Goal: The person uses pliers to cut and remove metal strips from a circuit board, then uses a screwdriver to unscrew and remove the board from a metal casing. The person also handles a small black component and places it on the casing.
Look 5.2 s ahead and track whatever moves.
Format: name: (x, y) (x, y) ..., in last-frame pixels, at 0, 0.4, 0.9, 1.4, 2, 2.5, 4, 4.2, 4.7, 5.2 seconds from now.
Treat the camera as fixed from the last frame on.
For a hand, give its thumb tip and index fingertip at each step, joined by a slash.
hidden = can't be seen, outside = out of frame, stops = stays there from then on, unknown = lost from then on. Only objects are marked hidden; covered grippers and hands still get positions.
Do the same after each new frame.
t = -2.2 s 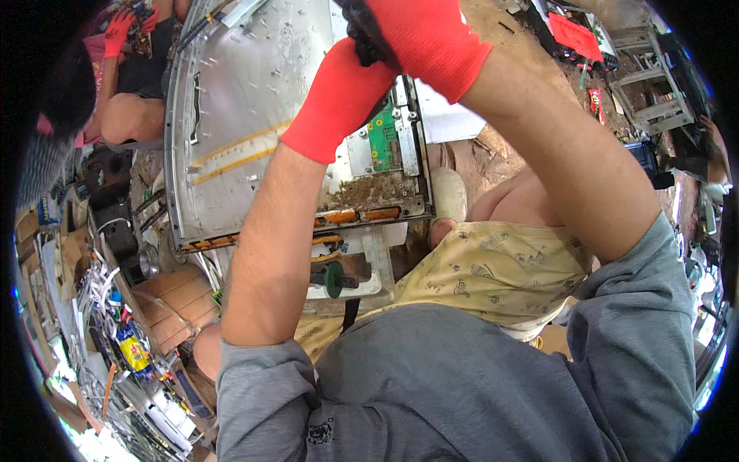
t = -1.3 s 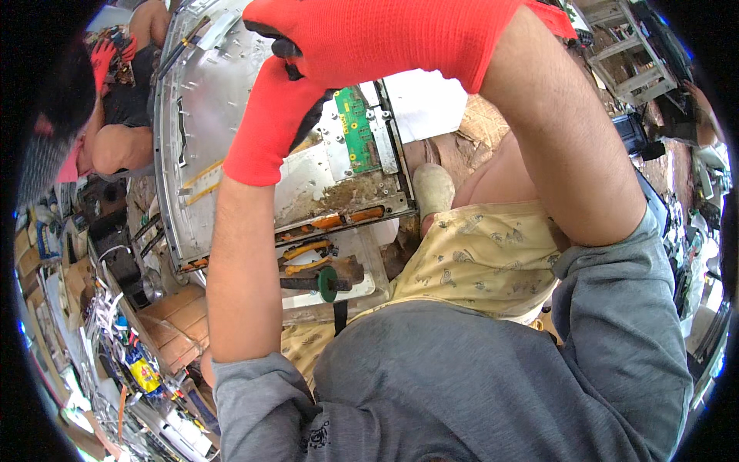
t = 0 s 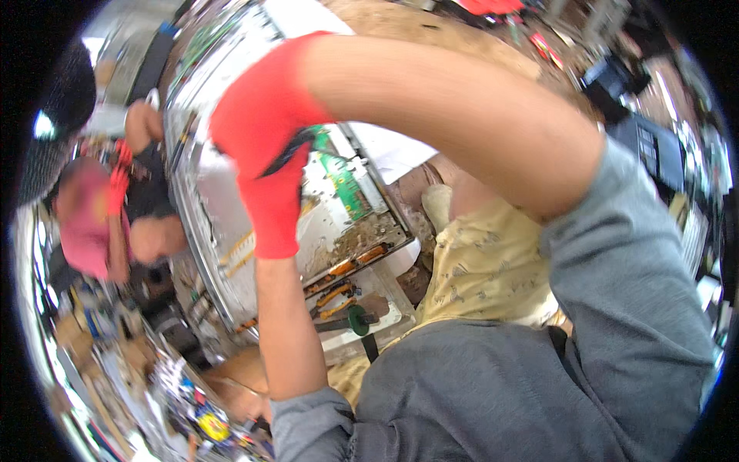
teal and black screwdriver: (314, 144) (263, 124) (246, 130) hidden hidden (261, 139) hidden (266, 155) (271, 152) (299, 141)
left hand: (303, 143)/(285, 134) (298, 127)/(282, 117) (282, 134)/(268, 135) (315, 138)/(300, 133) (313, 137)/(299, 128) (314, 141)/(303, 135) (334, 156)/(315, 145) (334, 158)/(315, 144) (340, 157)/(322, 146) (348, 168)/(338, 155)
right hand: (259, 158)/(247, 144) (235, 125)/(221, 112) (211, 150)/(202, 143) (243, 145)/(232, 113) (274, 139)/(253, 125) (270, 141)/(241, 127) (266, 163)/(238, 145) (258, 162)/(229, 144) (259, 149)/(229, 138) (273, 120)/(250, 120)

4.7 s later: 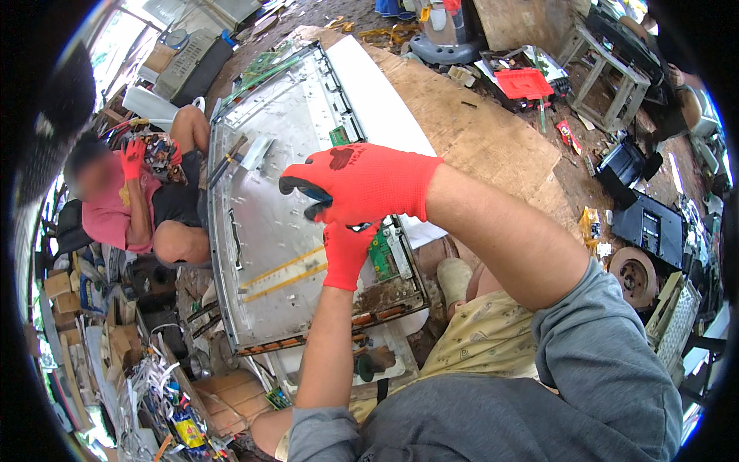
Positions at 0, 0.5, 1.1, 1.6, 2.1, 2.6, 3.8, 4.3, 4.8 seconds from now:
teal and black screwdriver: (324, 204) (359, 206) (342, 144) (349, 159) (347, 164) (341, 156) (357, 174) (321, 179) (327, 180)
left hand: (377, 221)/(364, 208) (381, 232)/(374, 218) (368, 215)/(357, 208) (317, 365)/(307, 356) (323, 365)/(315, 359) (302, 262)/(298, 240) (359, 179)/(361, 176) (344, 174)/(340, 171) (356, 172)/(349, 171)
right hand: (324, 204)/(298, 185) (342, 182)/(321, 175) (348, 81)/(333, 67) (337, 99)/(321, 88) (335, 107)/(320, 97) (321, 118)/(307, 107) (318, 145)/(311, 121) (301, 159)/(302, 139) (311, 167)/(317, 146)

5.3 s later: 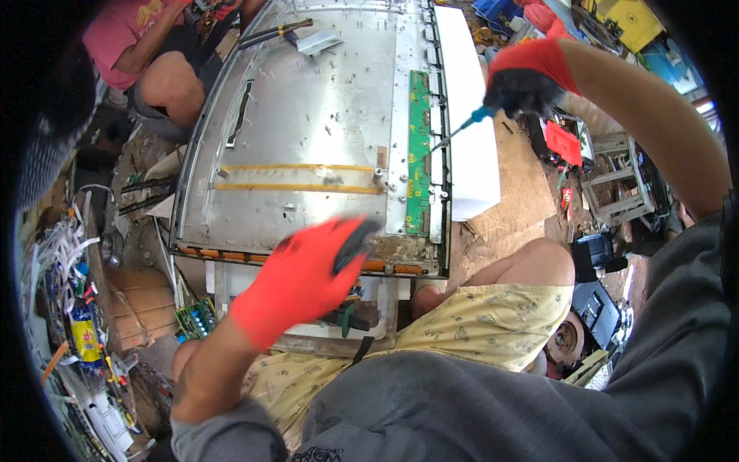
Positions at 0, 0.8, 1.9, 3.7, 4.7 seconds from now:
teal and black screwdriver: (477, 117) (469, 116) (460, 110) (442, 111) (431, 100)
left hand: (362, 246)/(364, 211) (278, 310)/(274, 271) (273, 295)/(268, 255) (449, 111)/(435, 99) (439, 113)/(425, 97)
right hand: (482, 101)/(492, 110) (488, 104)/(493, 112) (465, 81)/(457, 76) (445, 65)/(436, 59) (445, 58)/(432, 43)

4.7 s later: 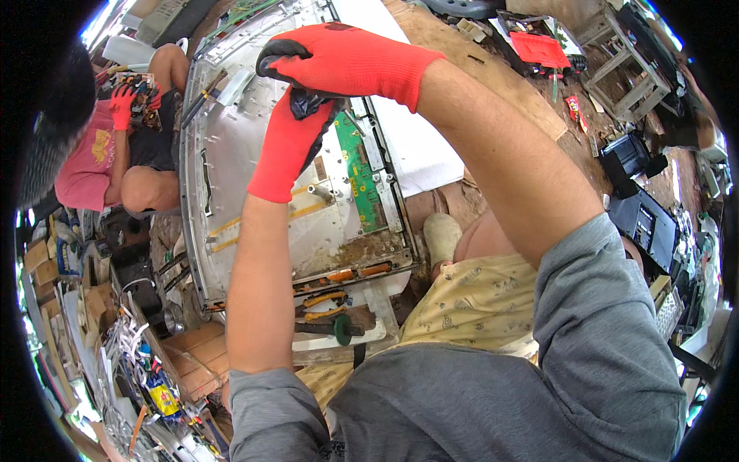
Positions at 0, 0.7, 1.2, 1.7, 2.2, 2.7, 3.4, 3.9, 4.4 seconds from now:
teal and black screwdriver: (312, 102) (322, 102) (318, 106) (324, 111) (327, 115) (317, 115) (320, 114) (320, 119) (362, 118)
left hand: (336, 103)/(322, 93) (333, 98)/(317, 86) (337, 106)/(329, 99) (341, 107)/(331, 105) (355, 114)/(341, 110) (338, 114)/(326, 105) (348, 123)/(341, 119) (354, 124)/(342, 120) (360, 141)/(355, 129)
right hand: (271, 69)/(270, 56) (268, 83)/(266, 65) (281, 80)/(273, 61) (288, 76)/(273, 52) (290, 84)/(276, 62) (288, 83)/(270, 61) (290, 90)/(274, 57) (293, 95)/(274, 61) (305, 69)/(293, 50)

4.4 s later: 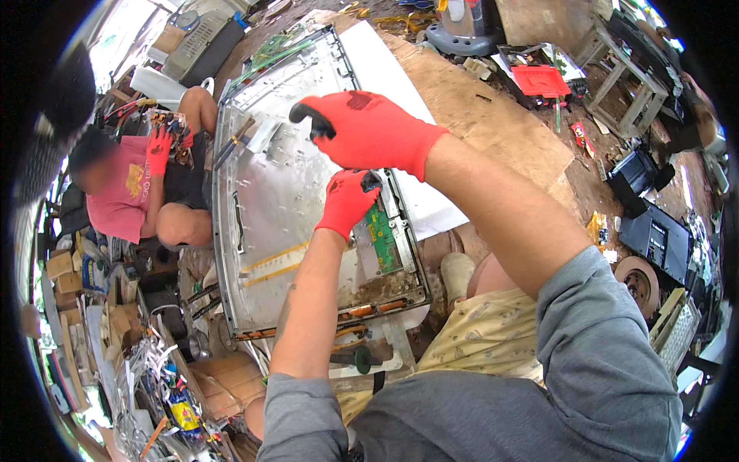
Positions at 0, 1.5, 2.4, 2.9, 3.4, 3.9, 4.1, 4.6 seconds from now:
teal and black screwdriver: (371, 177) (360, 134) (343, 165) (343, 164) (341, 161) (337, 171) (343, 162) (334, 141)
left hand: (375, 190)/(371, 179) (325, 360)/(319, 346) (354, 166)/(355, 168) (354, 166)/(355, 165) (356, 168)/(355, 164) stops
right hand: (320, 136)/(309, 117) (343, 98)/(331, 85) (304, 135)/(301, 114) (304, 132)/(303, 114) (301, 133)/(302, 128) (282, 117)/(291, 132) (271, 119)/(298, 140) (309, 143)/(334, 134)

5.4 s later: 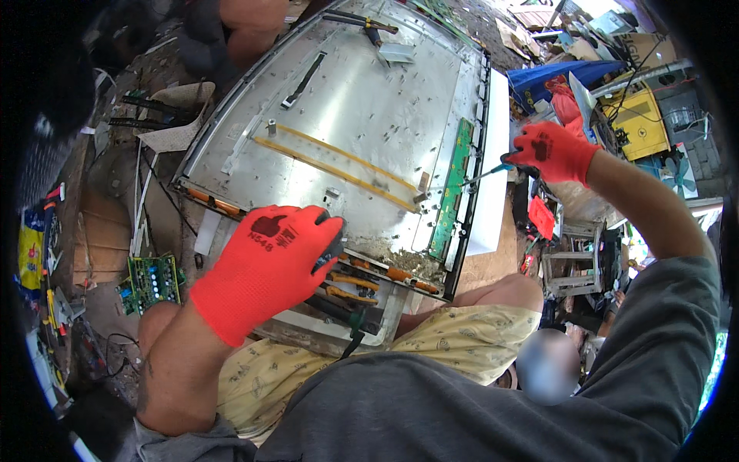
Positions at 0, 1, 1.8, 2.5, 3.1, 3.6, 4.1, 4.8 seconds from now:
teal and black screwdriver: (499, 169) (498, 170) (503, 157) (515, 161) (498, 161) (498, 168) (497, 185) (497, 177)
left hand: (327, 260)/(333, 229) (329, 278)/(334, 240) (330, 278)/(337, 239) (503, 167)/(501, 154) (507, 160)/(501, 142) (500, 156)/(494, 143) stops
right hand: (525, 163)/(510, 148) (525, 170)/(516, 162) (510, 142)/(502, 133) (527, 122)/(524, 110) (512, 118)/(507, 102) (516, 130)/(518, 121) (516, 152)/(517, 133) (523, 144)/(518, 127)

